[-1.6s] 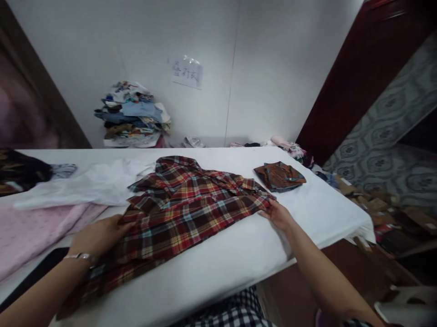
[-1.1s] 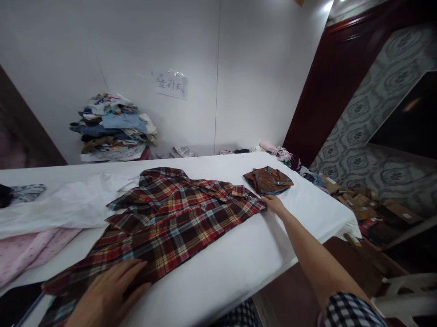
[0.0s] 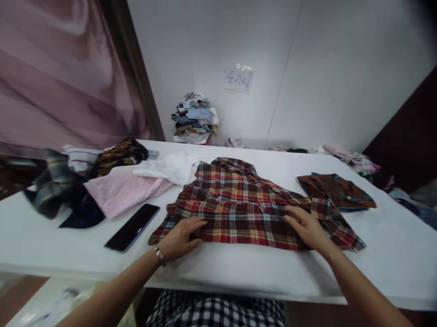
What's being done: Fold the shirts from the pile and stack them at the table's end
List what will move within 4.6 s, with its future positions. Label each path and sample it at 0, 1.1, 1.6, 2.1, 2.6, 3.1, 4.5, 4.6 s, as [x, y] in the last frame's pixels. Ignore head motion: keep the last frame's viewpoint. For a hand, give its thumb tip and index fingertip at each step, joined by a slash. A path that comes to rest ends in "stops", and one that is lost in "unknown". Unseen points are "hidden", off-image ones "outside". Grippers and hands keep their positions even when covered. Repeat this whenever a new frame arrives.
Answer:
red and brown plaid shirt: [242, 211] [236, 208] [236, 210] [236, 213] [231, 212] [235, 208] stops
left hand: [195, 237]/[206, 223] [179, 206]/[180, 209] [194, 178]/[192, 180] [207, 168]/[208, 167] [204, 163]/[203, 165] [193, 187]/[187, 193] [205, 195]/[203, 186] [205, 195]/[202, 187]
right hand: [288, 218]/[287, 209] [257, 207]/[254, 210] [248, 199]/[246, 201] [255, 170]/[257, 171] [247, 179]/[246, 173] [235, 199]/[233, 191] [247, 165]/[249, 165] [246, 166]/[247, 166]

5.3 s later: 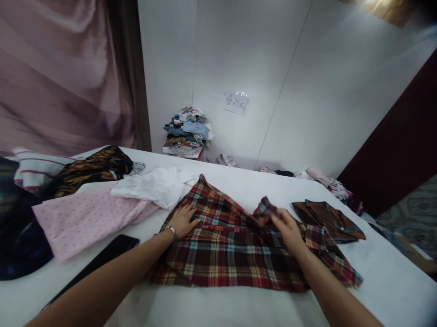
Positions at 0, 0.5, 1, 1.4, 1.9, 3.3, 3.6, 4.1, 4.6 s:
red and brown plaid shirt: [242, 247] [242, 245] [241, 245] [245, 248] [245, 250] [244, 247] [250, 248] [255, 250] [252, 246]
left hand: [198, 218]/[197, 209] [198, 205]/[206, 191] [189, 202]/[191, 201] [179, 233]/[181, 231] [174, 246]/[180, 246] [220, 220]/[214, 206] [220, 221]/[220, 205] [215, 221]/[213, 221] [182, 214]/[179, 215]
right hand: [271, 215]/[268, 215] [258, 245]/[261, 223] [314, 210]/[315, 207] [358, 259]/[360, 255] [349, 259]/[354, 249] [285, 230]/[282, 229] [305, 224]/[306, 224] [310, 231]/[309, 230] [286, 219]/[285, 220]

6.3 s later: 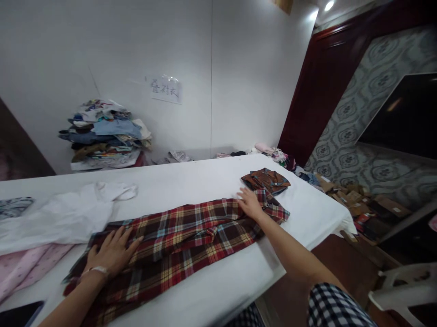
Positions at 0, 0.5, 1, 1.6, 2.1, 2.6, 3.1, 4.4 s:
red and brown plaid shirt: [198, 239] [199, 237] [198, 238] [208, 235] [213, 233] [212, 234] [230, 231] [222, 231]
right hand: [238, 199]/[237, 193] [263, 192]/[265, 192] [240, 199]/[241, 189] [216, 216]/[217, 205] unknown

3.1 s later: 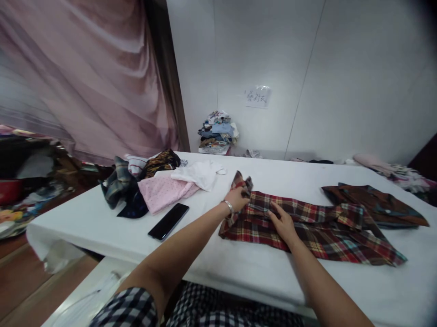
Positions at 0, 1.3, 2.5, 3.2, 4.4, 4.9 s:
red and brown plaid shirt: [297, 227] [289, 222] [283, 222] [280, 222] [304, 221] [306, 222]
left hand: [249, 203]/[247, 194] [235, 215]/[232, 215] [234, 217]/[232, 222] [234, 214]/[231, 219] [271, 206]/[270, 210] [281, 203]/[276, 207]
right hand: [269, 211]/[269, 202] [257, 196]/[254, 192] [239, 204]/[244, 198] [246, 209]/[247, 203] [310, 224]/[309, 209] [320, 230]/[317, 217]

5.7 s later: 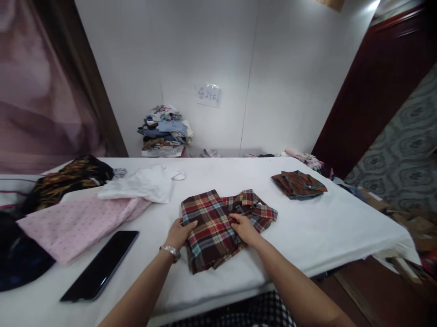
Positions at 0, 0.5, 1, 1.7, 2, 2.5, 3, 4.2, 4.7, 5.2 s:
red and brown plaid shirt: [222, 225] [228, 224] [224, 223] [225, 219] [225, 220] [227, 227] [232, 196] [229, 215] [227, 222] [227, 225]
left hand: [197, 220]/[190, 219] [202, 222]/[192, 213] [193, 223]/[187, 216] [207, 251]/[224, 237] [214, 263]/[226, 248] [231, 201]/[229, 190] [223, 167]/[223, 158] [207, 205]/[207, 203] [207, 214]/[204, 207] [205, 229]/[203, 217]
right hand: [233, 224]/[226, 214] [244, 222]/[239, 212] [237, 219]/[232, 208] [241, 233]/[240, 218] [249, 237]/[248, 225] [250, 232]/[248, 233] [256, 198]/[256, 195] [252, 207]/[254, 193] [247, 215]/[250, 204] [252, 227]/[248, 216]

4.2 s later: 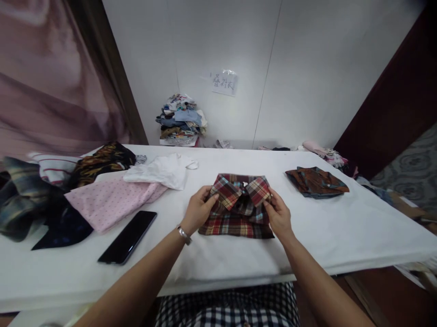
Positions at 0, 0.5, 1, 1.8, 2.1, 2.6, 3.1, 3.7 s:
red and brown plaid shirt: [239, 207] [236, 213] [237, 216] [237, 214] [239, 215] [240, 214] [236, 214] [237, 217]
left hand: [218, 195]/[218, 193] [217, 204]/[215, 197] [215, 217]/[214, 206] [214, 210]/[213, 200] [234, 220]/[235, 212] [229, 209]/[230, 197] [232, 207]/[231, 195] [212, 207]/[205, 202]
right hand: [263, 201]/[265, 188] [257, 209]/[261, 198] [261, 221]/[258, 210] [261, 218]/[258, 203] [257, 203]/[250, 200] [261, 216]/[252, 217] [239, 205]/[241, 194] [267, 210]/[263, 208]

